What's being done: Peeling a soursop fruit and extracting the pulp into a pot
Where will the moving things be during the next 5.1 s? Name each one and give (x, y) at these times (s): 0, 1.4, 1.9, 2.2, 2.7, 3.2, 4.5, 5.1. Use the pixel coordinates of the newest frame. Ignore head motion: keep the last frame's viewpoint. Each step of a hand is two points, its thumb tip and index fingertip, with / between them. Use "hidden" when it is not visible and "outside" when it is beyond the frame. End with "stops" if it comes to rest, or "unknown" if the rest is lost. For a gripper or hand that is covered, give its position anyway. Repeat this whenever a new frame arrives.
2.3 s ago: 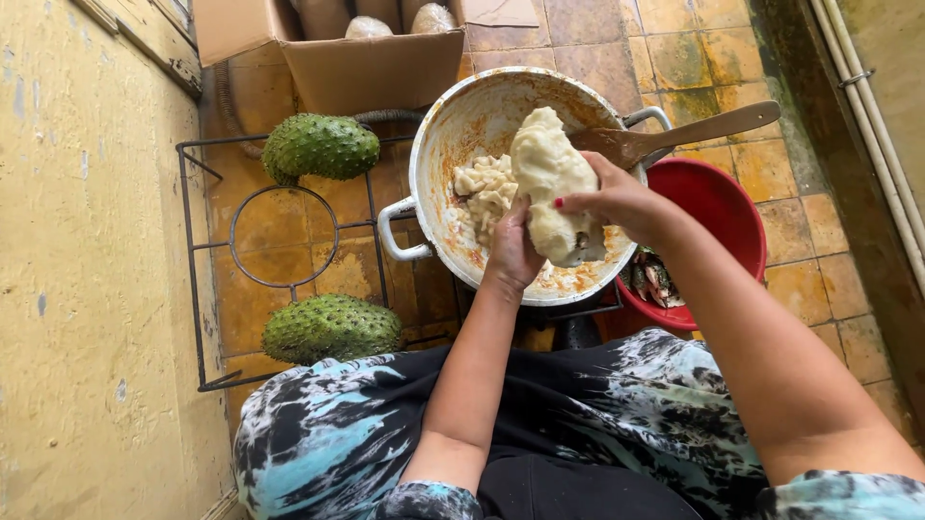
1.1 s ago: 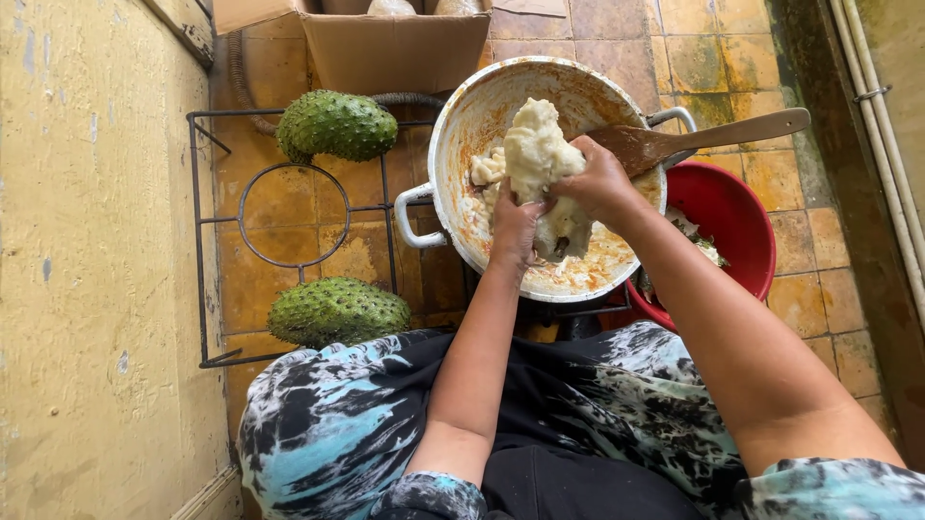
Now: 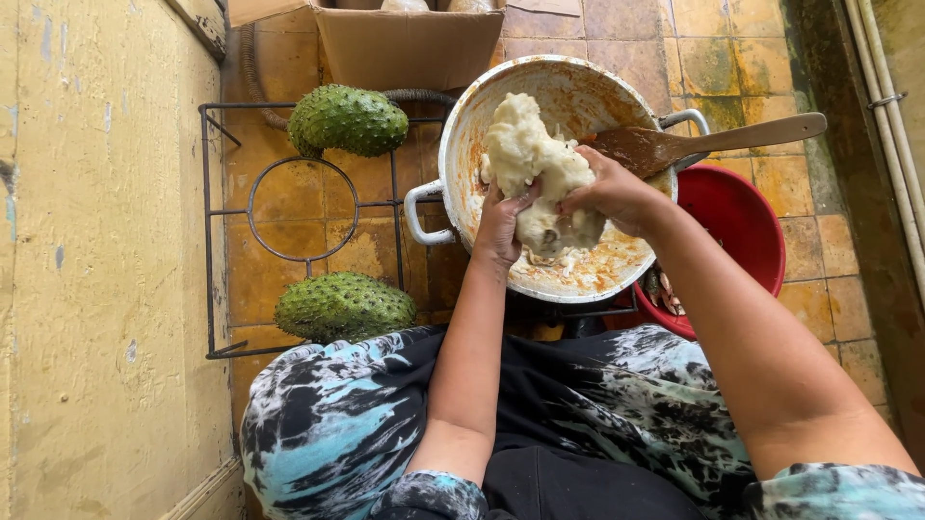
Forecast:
large lump of white soursop pulp: (536, 170) (531, 197) (527, 198) (530, 181) (529, 186) (529, 188) stops
left hand: (548, 183)/(523, 159) (534, 201)/(502, 186) (518, 192)/(486, 188) (532, 190)/(499, 185) (531, 206)/(498, 192) (527, 195)/(502, 186) (525, 200)/(491, 184) (536, 206)/(494, 184)
right hand: (557, 213)/(556, 163) (533, 193)/(539, 152) (539, 183)/(551, 155) (525, 222)/(529, 207) (520, 222)/(535, 210) (527, 224)/(537, 209) (534, 236)/(532, 200) (528, 229)/(533, 208)

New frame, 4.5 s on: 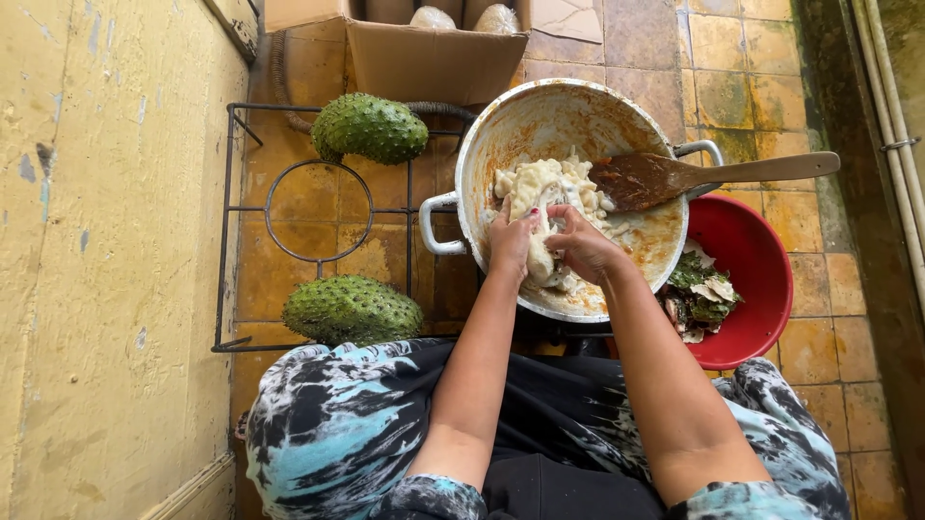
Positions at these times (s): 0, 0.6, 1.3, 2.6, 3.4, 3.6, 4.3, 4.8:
long pale soursop core: hidden hidden hidden hidden hidden (571, 191) (631, 167) (723, 210)
left hand: (541, 215)/(507, 197) (551, 222)/(511, 197) (545, 217)/(511, 196) (545, 246)/(518, 209) (543, 217)/(517, 208) (535, 217)/(508, 205) (533, 205)/(515, 208) (527, 214)/(509, 211)
right hand: (547, 251)/(547, 215) (540, 244)/(547, 224) (550, 245)/(550, 218) (551, 253)/(549, 199) (565, 221)/(560, 208) (580, 199)/(578, 191) (671, 196)/(673, 181) (762, 225)/(771, 218)

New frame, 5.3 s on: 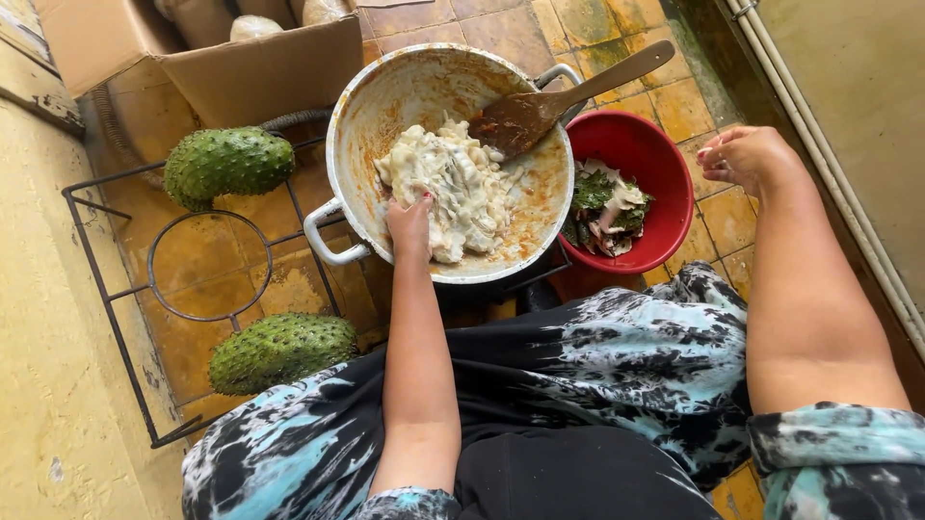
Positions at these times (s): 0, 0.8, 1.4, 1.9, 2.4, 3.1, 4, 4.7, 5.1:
large lump of white soursop pulp: (447, 189) (435, 179) (438, 170) (437, 179) (452, 189) (447, 196) (427, 187) (410, 163) (397, 166)
left hand: (430, 196)/(391, 199) (427, 183)/(429, 189) (433, 186)/(440, 187) (442, 196)/(435, 191) (448, 196)/(433, 197) (449, 218)/(435, 207) (413, 209)/(394, 184) (438, 171)/(444, 197) (437, 167)/(444, 179)
right hand: (698, 156)/(709, 150) (457, 242)/(442, 228) (439, 234)/(440, 221) (454, 213)/(451, 206) (631, 170)/(621, 169) (468, 199)/(468, 186) (470, 197)/(474, 168) (443, 211)/(439, 171) (439, 222)/(430, 190)

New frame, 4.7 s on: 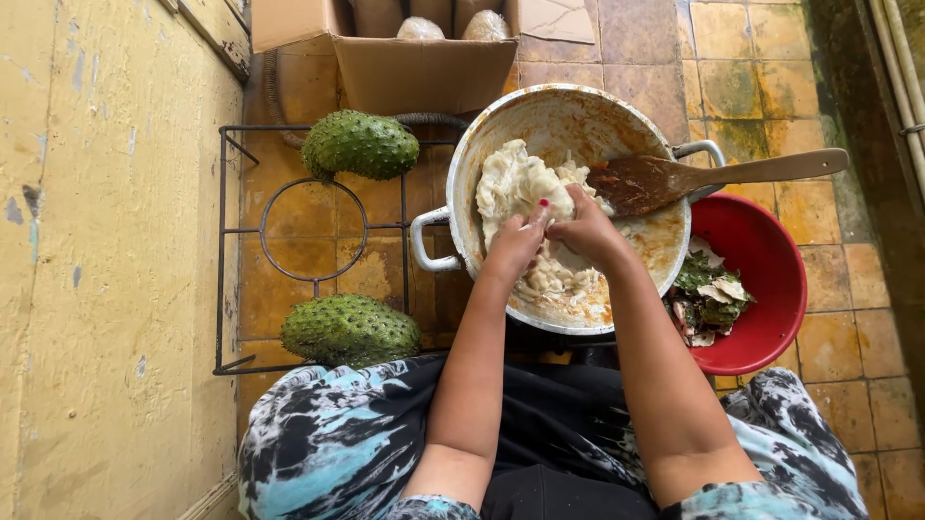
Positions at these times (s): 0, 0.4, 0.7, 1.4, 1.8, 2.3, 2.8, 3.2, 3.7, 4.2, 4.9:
large lump of white soursop pulp: (523, 191) (508, 189) (506, 187) (500, 189) (503, 199) stops
smaller chunk of white soursop pulp: hidden hidden hidden (575, 215) (545, 232) (559, 230) (563, 213) (574, 215) (585, 234) (589, 235) (586, 245)
left hand: (549, 207)/(543, 231) (546, 201)/(546, 212) (536, 210)/(529, 219) (525, 220)/(489, 212) (519, 208)/(557, 205) (546, 208)/(560, 208) (554, 205)/(564, 206) (569, 209)/(571, 203) (585, 223)/(584, 209) (588, 233)/(582, 211) (602, 247)/(595, 214)
right hand: (541, 246)/(548, 206) (532, 255)/(534, 222) (542, 252)/(537, 228) (581, 238)/(580, 193) (550, 250)/(559, 199) (585, 263)/(562, 249) (586, 253)/(583, 246) (593, 239)/(589, 229) (640, 212)/(641, 194) (757, 235)/(745, 206) (609, 218)/(597, 200)

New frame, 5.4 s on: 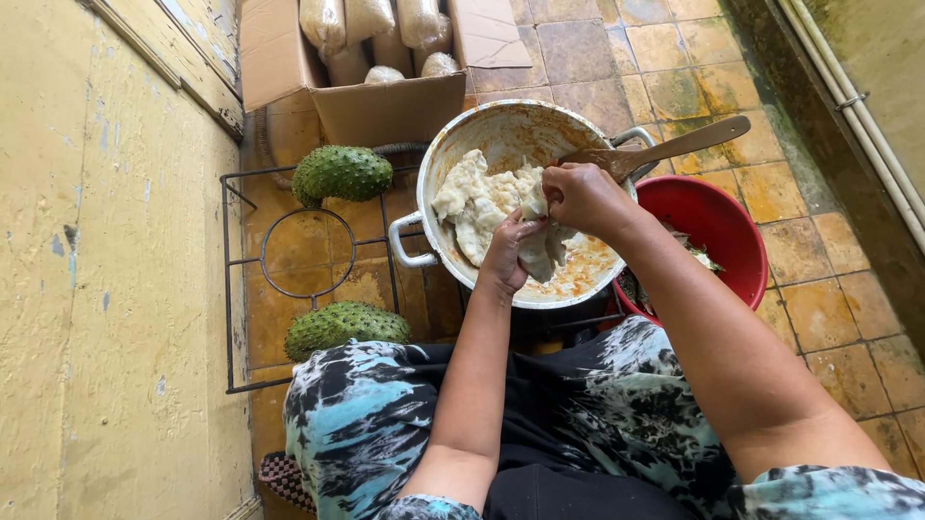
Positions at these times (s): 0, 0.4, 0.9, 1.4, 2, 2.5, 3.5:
left hand: (549, 222)/(545, 200) (549, 222)/(545, 202) (556, 217)/(539, 185) (560, 217)/(543, 184) (559, 221)/(545, 187) (556, 223)/(544, 186) (546, 224)/(522, 188)
right hand: (554, 202)/(550, 195) (552, 198)/(550, 199) (575, 172)/(568, 170) (547, 189)/(546, 185) stops

